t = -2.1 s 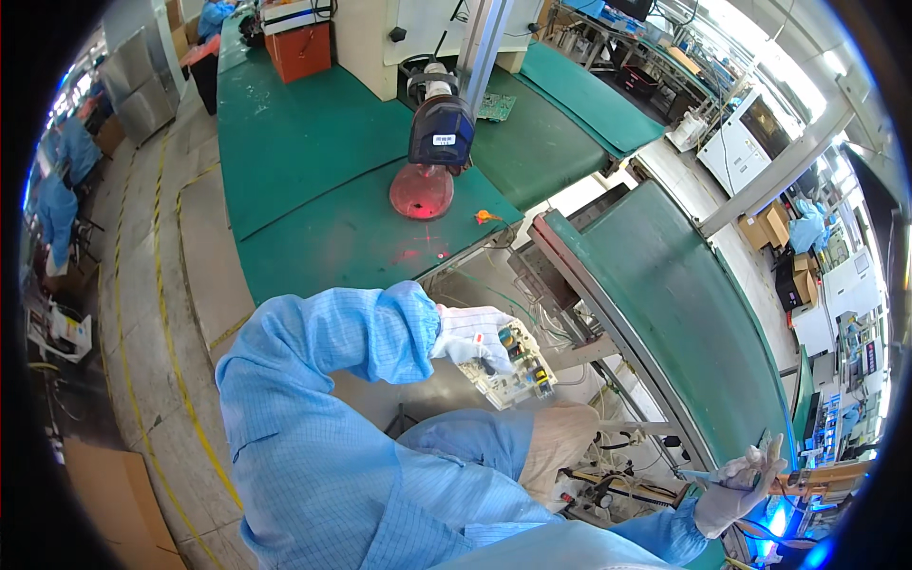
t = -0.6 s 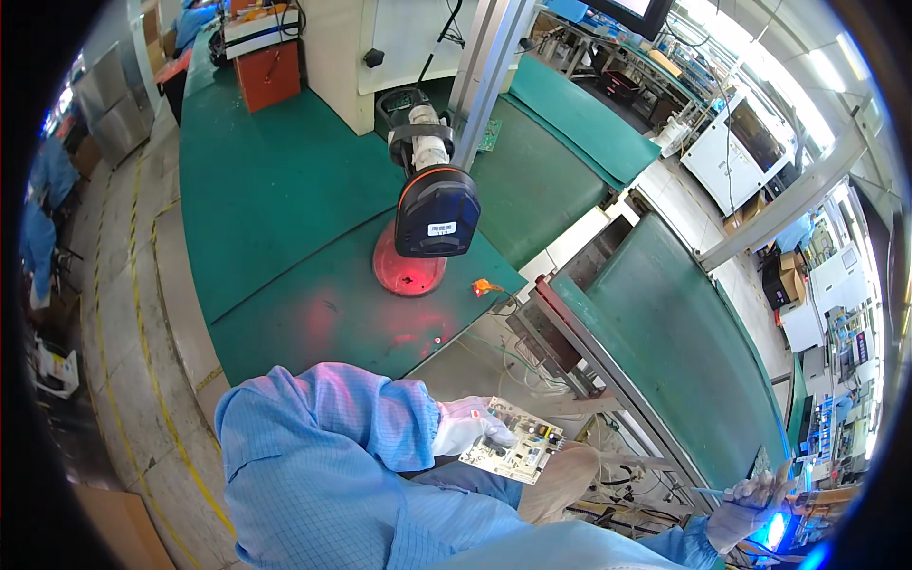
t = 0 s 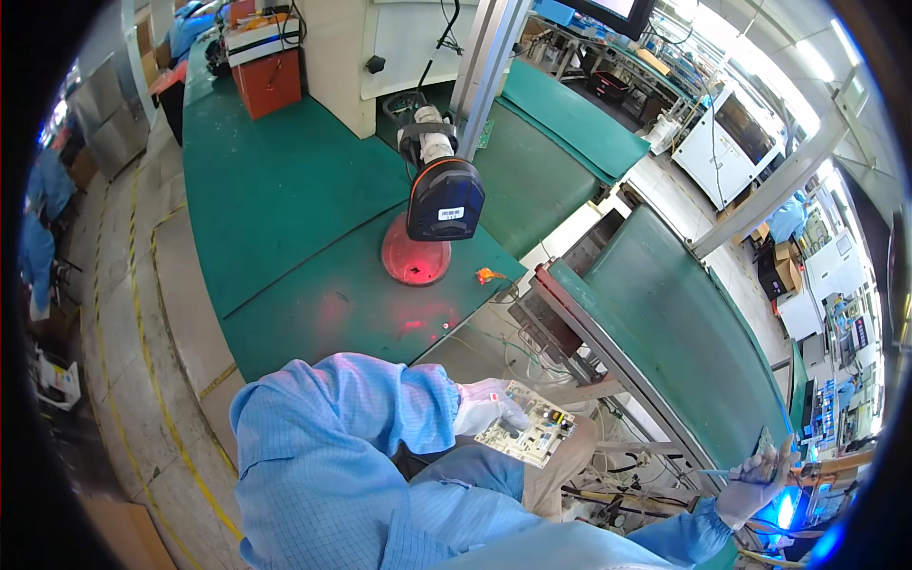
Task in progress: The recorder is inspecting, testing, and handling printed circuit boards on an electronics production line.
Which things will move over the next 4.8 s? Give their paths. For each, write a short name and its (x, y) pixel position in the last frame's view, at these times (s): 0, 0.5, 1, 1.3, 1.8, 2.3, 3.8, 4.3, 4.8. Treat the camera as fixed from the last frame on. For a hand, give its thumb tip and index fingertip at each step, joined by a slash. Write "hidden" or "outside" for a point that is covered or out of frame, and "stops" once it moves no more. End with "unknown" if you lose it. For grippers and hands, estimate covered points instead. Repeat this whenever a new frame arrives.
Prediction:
cream circuit board with components: (527, 425) (528, 418) (527, 410) (525, 399) (525, 395) (484, 399) (310, 262) (310, 275) (310, 286)
left hand: (517, 417)/(526, 423) (521, 419)/(528, 409) (521, 412)/(527, 398) (520, 401)/(528, 385) (521, 404)/(524, 385) (497, 407)/(498, 393) (275, 254)/(310, 255) unknown
right hand: (792, 458)/(788, 436) (782, 481)/(788, 461) (751, 534)/(762, 526) (661, 389)/(680, 377) (541, 276)/(545, 269) (540, 288)/(543, 285) (561, 286)/(563, 283) stops

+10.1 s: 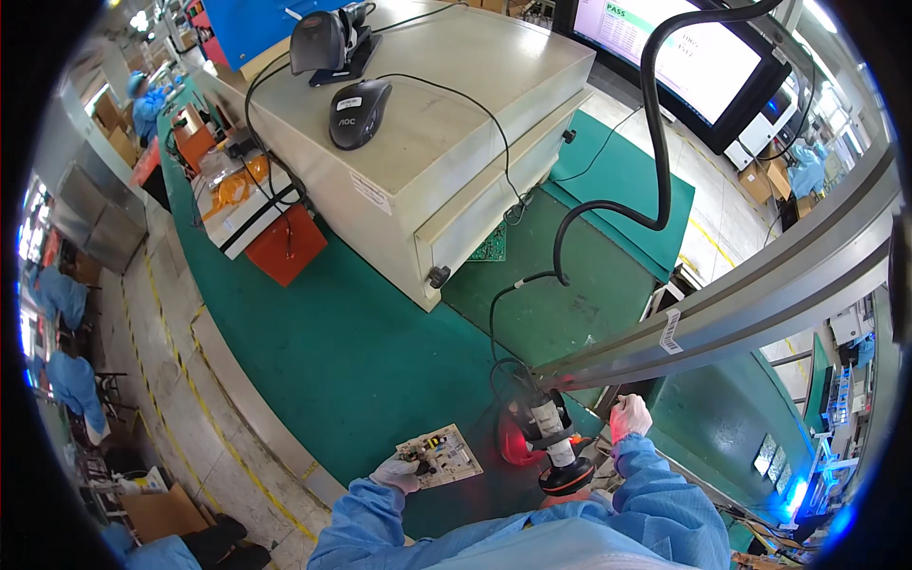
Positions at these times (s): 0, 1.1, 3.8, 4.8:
left hand: (414, 465)/(429, 444) (416, 469)/(433, 445) (413, 459)/(439, 448) (405, 446)/(428, 433)

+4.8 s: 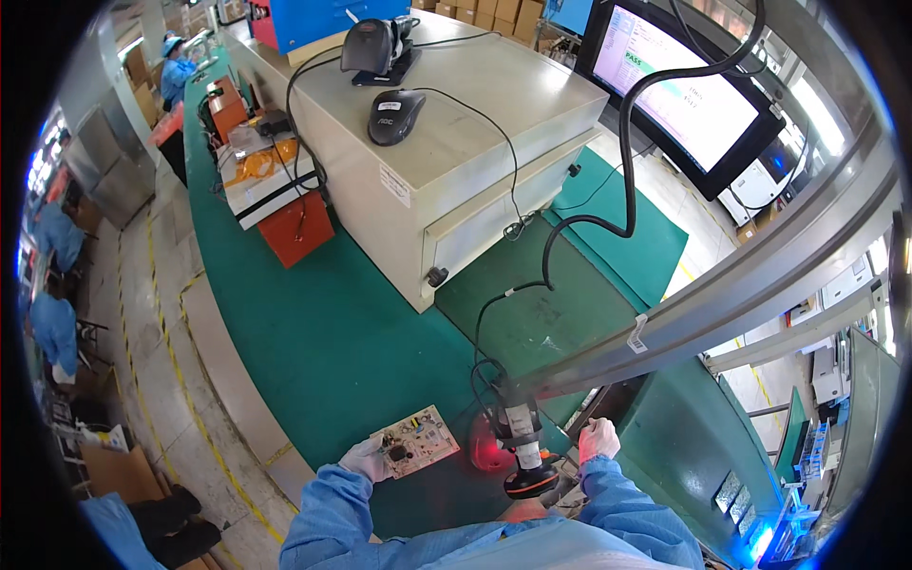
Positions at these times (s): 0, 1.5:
cream circuit board with components: (415, 442) (395, 476)
left hand: (378, 436)/(401, 429) (372, 477)/(377, 461)

